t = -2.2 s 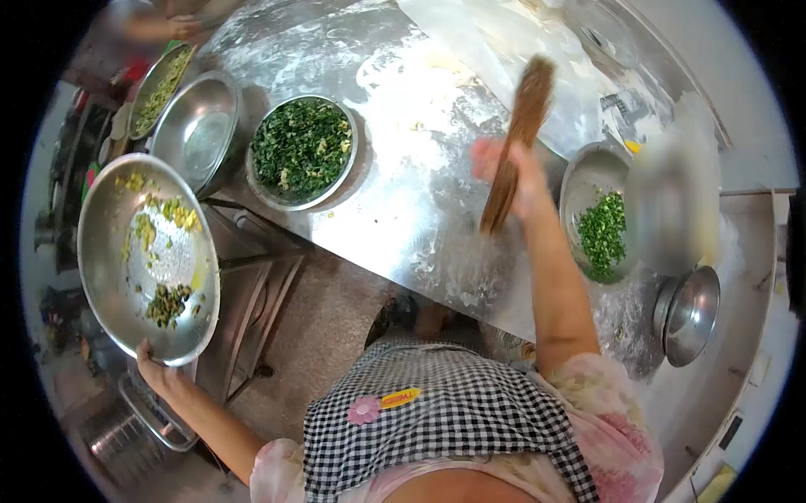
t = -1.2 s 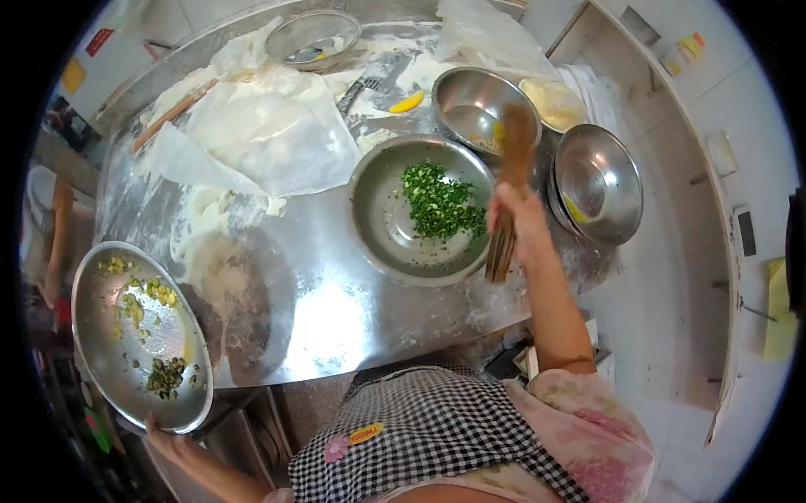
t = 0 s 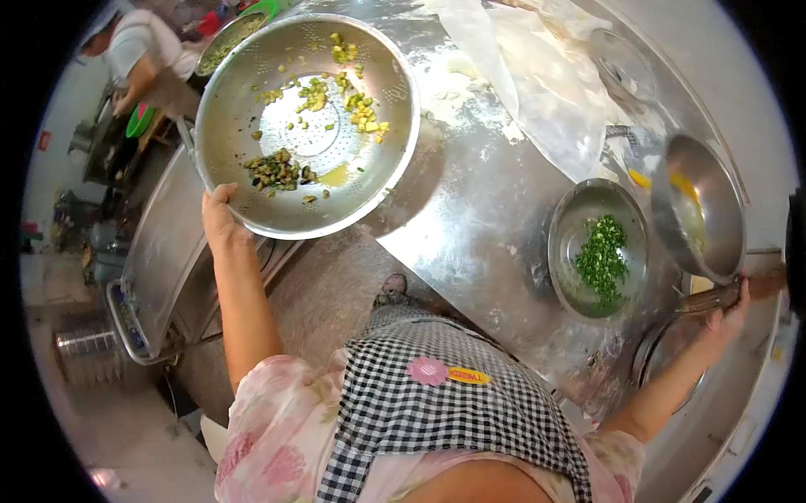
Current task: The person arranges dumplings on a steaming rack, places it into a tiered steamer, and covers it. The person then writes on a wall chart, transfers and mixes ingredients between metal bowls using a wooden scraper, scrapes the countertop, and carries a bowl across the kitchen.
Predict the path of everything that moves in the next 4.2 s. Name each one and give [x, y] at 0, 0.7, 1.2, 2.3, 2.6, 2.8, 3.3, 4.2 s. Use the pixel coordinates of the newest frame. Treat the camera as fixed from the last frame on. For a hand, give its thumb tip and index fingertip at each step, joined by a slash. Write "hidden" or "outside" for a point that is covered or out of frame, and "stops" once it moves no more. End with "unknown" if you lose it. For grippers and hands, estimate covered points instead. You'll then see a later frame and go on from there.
bamboo brush: [733, 294] [565, 249] [512, 117] [552, 112] [560, 166] [484, 213] [546, 162] [560, 195]
large steel colander: [307, 126] [370, 96] [456, 120] [480, 113] [467, 109] [462, 108] [478, 131] [457, 93]
steel bowl with diced carrots: [696, 209] [476, 226] stops
left hand: [233, 186]/[227, 173] [285, 114]/[284, 103] [380, 98]/[361, 96] [401, 83]/[385, 84] [392, 84]/[377, 86] [384, 89]/[376, 89] [408, 92]/[391, 93] [376, 66]/[357, 73]
right hand: [740, 287]/[740, 274] [555, 251]/[554, 244] [540, 152]/[516, 113] [561, 127]/[533, 98] [557, 174]/[534, 145] [498, 227]/[486, 190] [535, 169]/[520, 151] [578, 202]/[547, 183]

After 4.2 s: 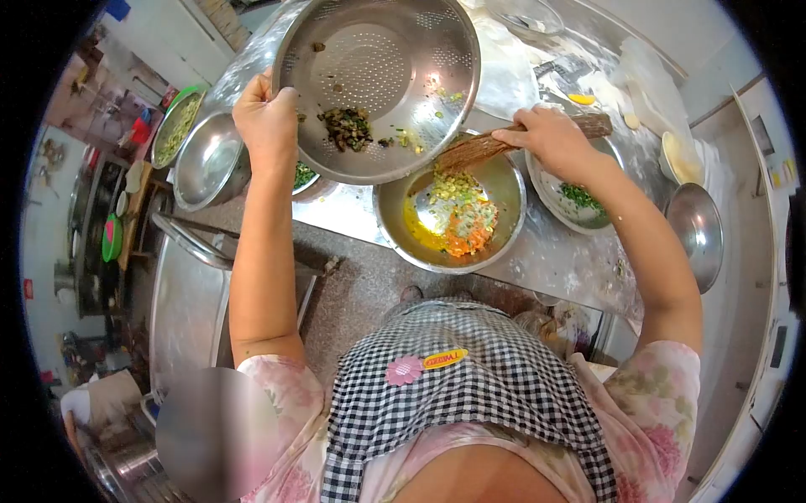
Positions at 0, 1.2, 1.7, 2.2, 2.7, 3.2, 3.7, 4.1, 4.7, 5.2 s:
bamboo brush: [516, 141] [521, 174] [508, 177] [415, 102] [424, 69] [463, 133] [470, 168] [483, 171] [485, 163] [465, 147]
large steel colander: [375, 86] [357, 81] [343, 96] [379, 99] [384, 103] [391, 100] [423, 113] [433, 112] [429, 101] [406, 94]
left hand: [287, 93]/[271, 109] [277, 100]/[265, 114] [267, 114]/[261, 123] [301, 119]/[291, 128] [302, 130]/[288, 141] [307, 133]/[293, 148] [339, 136]/[326, 154] [346, 138]/[333, 153] [330, 134]/[318, 149] [319, 124]/[304, 141]
right hand: [537, 140]/[499, 134] [514, 178]/[495, 171] [496, 190]/[480, 182] [447, 120]/[414, 91] [449, 86]/[414, 57] [477, 139]/[442, 120] [484, 173]/[456, 159] [496, 179]/[468, 159] [498, 173]/[474, 150] [482, 169]/[459, 139]

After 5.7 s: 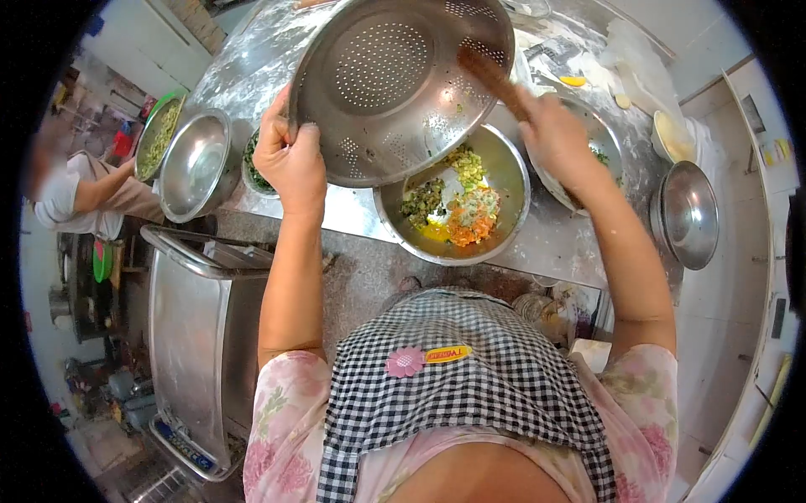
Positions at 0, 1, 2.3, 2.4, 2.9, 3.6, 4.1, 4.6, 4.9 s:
bamboo brush: [523, 113] [580, 208] [625, 204] [621, 194] [588, 167] [498, 216] [523, 187] [481, 202] [483, 199]
large steel colander: [401, 86] [433, 33] [691, 216] stops
wide steel basin with chopped chives: [576, 153] [576, 153] [566, 157] [570, 156] [489, 144] [449, 185] stops
left hand: [307, 129]/[293, 146] [350, 76]/[345, 69] [524, 126]/[511, 117] [525, 125]/[521, 120] [413, 144]/[399, 124] [375, 210]/[367, 190] [377, 210]/[368, 191] [359, 206]/[358, 194] [284, 187]/[285, 187]
right hand: [530, 125]/[521, 89] [582, 240]/[593, 206] [629, 211]/[623, 199] [626, 200]/[621, 188] [598, 186]/[589, 166] [510, 226]/[483, 206] [534, 190]/[510, 179] [503, 210]/[476, 189] [513, 218]/[487, 185]

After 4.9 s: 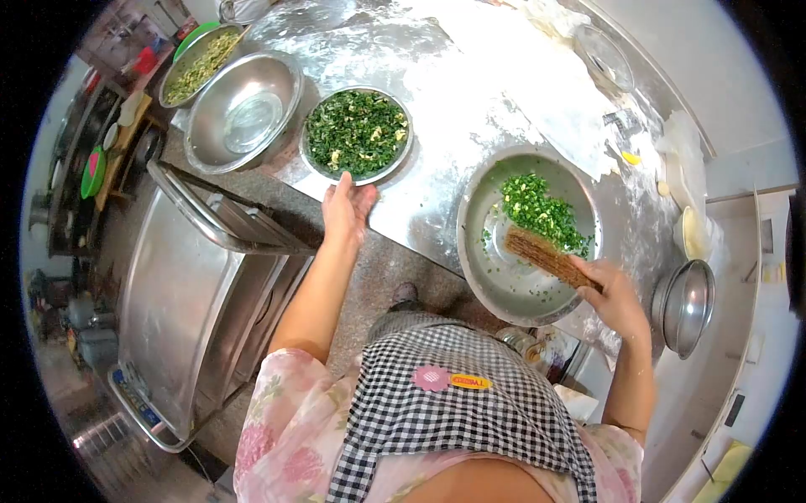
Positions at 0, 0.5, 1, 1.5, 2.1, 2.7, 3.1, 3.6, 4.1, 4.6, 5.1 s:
bamboo brush: [567, 268] [586, 279] [593, 282] [642, 275] [609, 269] [585, 299] [593, 323] [557, 302] [586, 305] [531, 299] [603, 240]
small steel bowl for dark greens: [356, 135] [356, 135] [415, 158] [525, 204] [546, 226] [572, 237] [579, 237] [562, 183] [557, 175] [555, 165] [576, 192]
left hand: [353, 176]/[350, 176] [326, 168]/[319, 167] [361, 213]/[346, 174] [478, 192]/[481, 180] [547, 201]/[548, 193] [548, 223]/[551, 223] [549, 217]/[548, 214] [523, 160]/[514, 156] [515, 152]/[502, 148] [514, 145]/[498, 140] [542, 154]/[528, 141]
right hand: [584, 293]/[576, 259] [600, 298]/[594, 269] [592, 283]/[575, 267] [653, 289]/[645, 271] [604, 268]/[606, 236] [587, 311]/[583, 294] [592, 337]/[594, 302] [552, 306]/[550, 277] [580, 314]/[578, 289] [536, 307]/[532, 291] [608, 256]/[604, 219]

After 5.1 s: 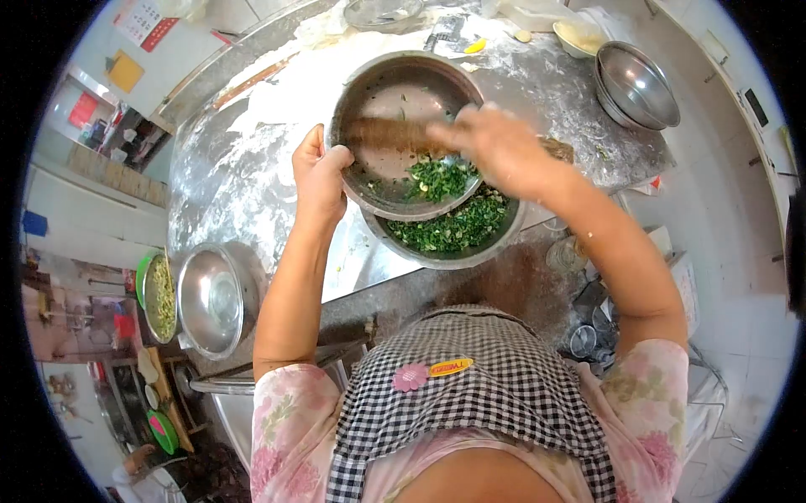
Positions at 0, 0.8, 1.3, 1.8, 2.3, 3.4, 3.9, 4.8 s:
bamboo brush: [456, 141] [516, 147] [510, 138] [501, 189] [459, 130] [539, 137] [536, 199] [677, 201]
small steel bowl for dark greens: [409, 136] [409, 128] [418, 142] [436, 132] [428, 124] [395, 101] [356, 91] [617, 95]
left hand: [349, 151]/[329, 158] [352, 146]/[346, 152] [361, 151]/[344, 159] [381, 140]/[366, 155] [347, 108]/[362, 132] [340, 112]/[333, 141] [312, 104]/[307, 100] [612, 82]/[601, 73]
right hand: [473, 144]/[438, 129] [502, 144]/[493, 128] [511, 142]/[485, 127] [509, 198]/[477, 180] [481, 149]/[462, 124] [550, 160]/[528, 125] [548, 223]/[543, 186] [680, 208]/[677, 199]

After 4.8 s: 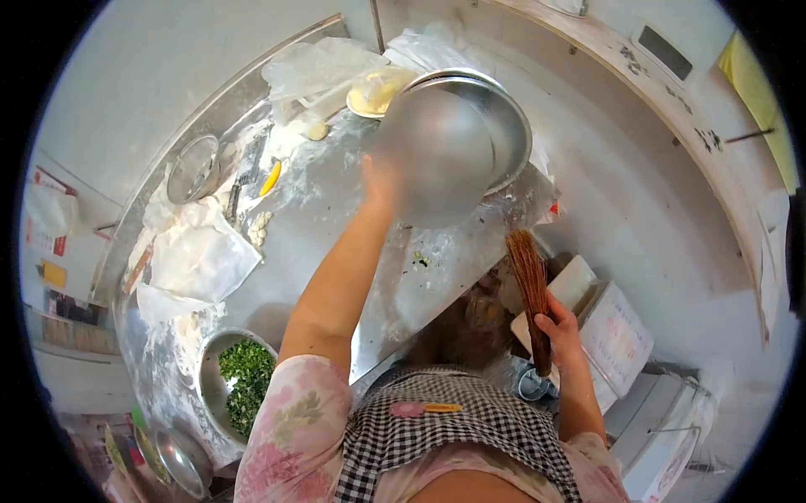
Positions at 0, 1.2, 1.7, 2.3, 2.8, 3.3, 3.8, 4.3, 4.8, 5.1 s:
bamboo brush: [534, 299] [541, 233] [544, 225] [533, 219] [511, 199] [393, 263] [309, 326] [402, 278] [563, 221] [551, 185]
large steel colander: [472, 132] [457, 140] [455, 138] [449, 138] [428, 119] [125, 376] [169, 464] [170, 455] stops
small steel bowl for dark greens: [436, 156] [449, 150] [445, 149] [446, 150] [430, 133] [132, 381] [171, 466] [167, 457] stops
steel colander with yellow oil streak: hidden hidden hidden hidden [435, 159] [435, 159] [435, 159] [435, 159] [452, 136] [442, 116]
left hand: [402, 161]/[386, 156] [391, 142]/[380, 133] [387, 130]/[382, 127] [394, 129]/[387, 125] [372, 133]/[370, 136] [151, 421]/[156, 423] [191, 485]/[194, 482] [138, 341]/[146, 350] [400, 150]/[392, 151] [382, 140]/[372, 139]
right hand: [534, 316]/[539, 289] [544, 244]/[546, 225] [548, 235]/[549, 216] [537, 233]/[543, 215] [526, 229]/[508, 203] [399, 278]/[396, 252] [311, 351]/[317, 316] [416, 304]/[413, 271] [567, 237]/[565, 215] [559, 199]/[562, 179]

